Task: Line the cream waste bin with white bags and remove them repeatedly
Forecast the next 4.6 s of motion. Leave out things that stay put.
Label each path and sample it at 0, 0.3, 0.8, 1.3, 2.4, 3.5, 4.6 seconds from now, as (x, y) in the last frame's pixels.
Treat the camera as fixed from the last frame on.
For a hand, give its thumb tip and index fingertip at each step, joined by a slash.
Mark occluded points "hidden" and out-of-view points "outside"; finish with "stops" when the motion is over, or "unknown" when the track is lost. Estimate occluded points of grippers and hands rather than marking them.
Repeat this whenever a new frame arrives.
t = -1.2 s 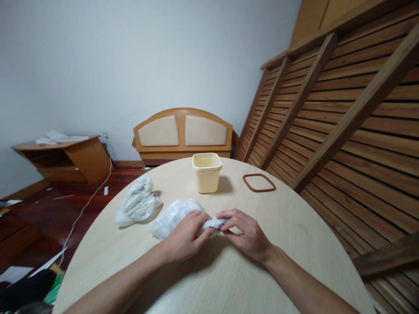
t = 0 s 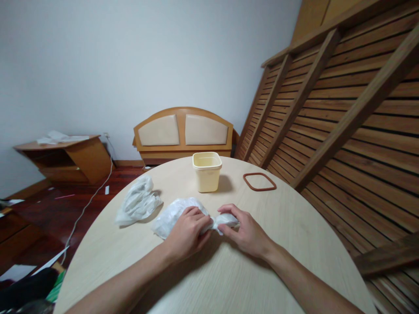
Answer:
left hand: (209, 229)/(208, 233) (213, 232)/(213, 233) (213, 222)/(208, 231) (218, 229)/(209, 241) (212, 226)/(212, 217) (208, 220)/(214, 214) (211, 223)/(215, 220)
right hand: (219, 226)/(217, 214) (222, 231)/(218, 235) (224, 230)/(214, 228) (226, 222)/(221, 225) (224, 222)/(216, 216) (221, 227)/(217, 213) (220, 221)/(215, 219)

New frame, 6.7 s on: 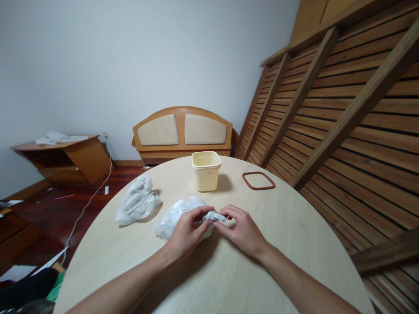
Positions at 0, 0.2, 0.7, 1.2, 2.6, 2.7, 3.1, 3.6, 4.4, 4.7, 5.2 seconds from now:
knotted white plastic bag: (181, 214) (181, 214) (181, 214) (180, 215) (200, 214) (202, 213) (203, 216) (217, 226) (222, 222) (224, 222) (226, 222)
left hand: (212, 221)/(216, 211) (213, 223)/(220, 214) (211, 223)/(213, 217) (212, 225)/(212, 218) (208, 233)/(207, 208) (206, 233)/(204, 209) (201, 220)/(201, 200) (208, 248)/(217, 222) (211, 238)/(214, 208) (211, 234)/(219, 216) (211, 235)/(218, 210)
right hand: (216, 224)/(215, 222) (213, 223)/(215, 224) (217, 219)/(215, 220) (215, 223)/(212, 213) (233, 212)/(231, 208) (234, 214)/(228, 207) (219, 227)/(210, 219) (213, 243)/(212, 204) (218, 244)/(215, 202) stops

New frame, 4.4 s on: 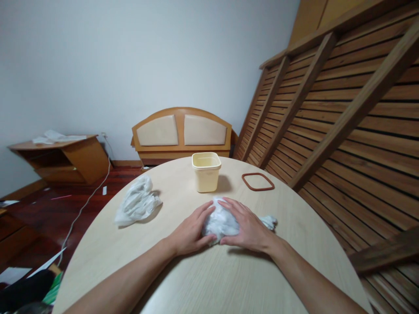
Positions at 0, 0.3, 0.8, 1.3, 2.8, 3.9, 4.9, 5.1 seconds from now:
knotted white plastic bag: (225, 223) (227, 223) (228, 222) (245, 212) (287, 209) (282, 206) stops
loose white plastic bag: (138, 202) (138, 202) (138, 202) (138, 202) (138, 202) (135, 201) (195, 237) (195, 237)
left hand: (214, 238)/(216, 209) (214, 235)/(221, 217) (213, 236)/(220, 211) (211, 229)/(212, 208) (208, 227)/(211, 216) (151, 193)/(143, 184) (196, 226)/(204, 207) (193, 224)/(194, 215)
right hand: (221, 244)/(218, 203) (216, 244)/(213, 207) (219, 243)/(216, 206) (229, 218)/(230, 197) (258, 193)/(269, 181) unknown

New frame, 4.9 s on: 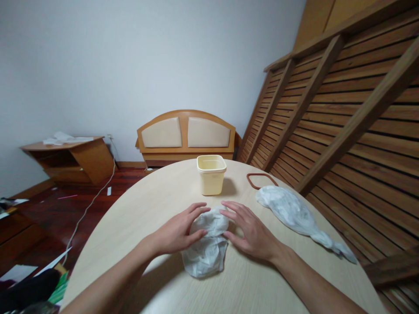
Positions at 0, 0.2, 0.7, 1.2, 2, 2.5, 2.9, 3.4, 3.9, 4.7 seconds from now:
loose white plastic bag: (206, 243) (205, 243) (213, 236) (207, 232) (225, 228) (223, 227) (216, 226) (227, 214) (224, 222) (212, 220)
left hand: (206, 232)/(213, 212) (202, 229)/(203, 219) (200, 221)/(201, 217) (201, 203)/(202, 206) (198, 199)/(195, 202) (188, 190)/(185, 194) (185, 188)/(183, 192) (186, 191)/(182, 193) (209, 225)/(213, 211) (200, 204)/(199, 205)
right hand: (227, 233)/(219, 213) (225, 232)/(215, 220) (238, 212)/(231, 209) (228, 225)/(225, 226) (242, 206)/(240, 204) (240, 209)/(238, 206) (237, 232)/(231, 209) (253, 197)/(254, 194) (243, 209)/(239, 210) (230, 227)/(229, 218)

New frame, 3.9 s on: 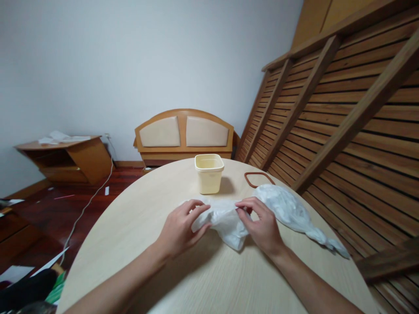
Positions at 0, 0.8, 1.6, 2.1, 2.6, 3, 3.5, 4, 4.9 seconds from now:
loose white plastic bag: (221, 220) (209, 217) (210, 213) (209, 213) (206, 217) (208, 214) (220, 210) (221, 207) (217, 199)
left hand: (207, 223)/(210, 209) (197, 202)/(196, 203) (186, 190)/(183, 191) (179, 186)/(178, 188) (169, 183)/(169, 187) (165, 183)/(165, 186) (174, 193)/(180, 190) (171, 193)/(173, 190) (164, 194)/(164, 190)
right hand: (239, 207)/(236, 207) (227, 224)/(226, 216) (254, 199)/(250, 198) (243, 203)/(252, 192) (239, 228)/(237, 208) (253, 218)/(243, 211) (268, 199)/(261, 192) (274, 198)/(269, 193) (269, 204)/(255, 195)

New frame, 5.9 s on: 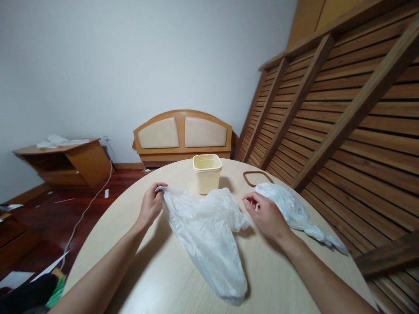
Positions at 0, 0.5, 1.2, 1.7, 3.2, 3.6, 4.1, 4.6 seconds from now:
loose white plastic bag: (206, 233) (204, 232) (207, 220) (212, 236) (215, 225) (214, 223) (213, 215) (206, 198)
left hand: (163, 192)/(166, 187) (164, 192)/(163, 190) (162, 190)/(162, 186) (199, 221)/(196, 197) (206, 254)/(203, 201) (198, 237)/(196, 224) (191, 222)/(193, 214) (184, 194)/(186, 190)
right hand: (245, 200)/(242, 204) (242, 221)/(239, 222) (271, 194)/(269, 199) (241, 243)/(231, 201) (241, 258)/(227, 206) (241, 230)/(230, 209) (247, 219)/(235, 207) (248, 203)/(242, 203)

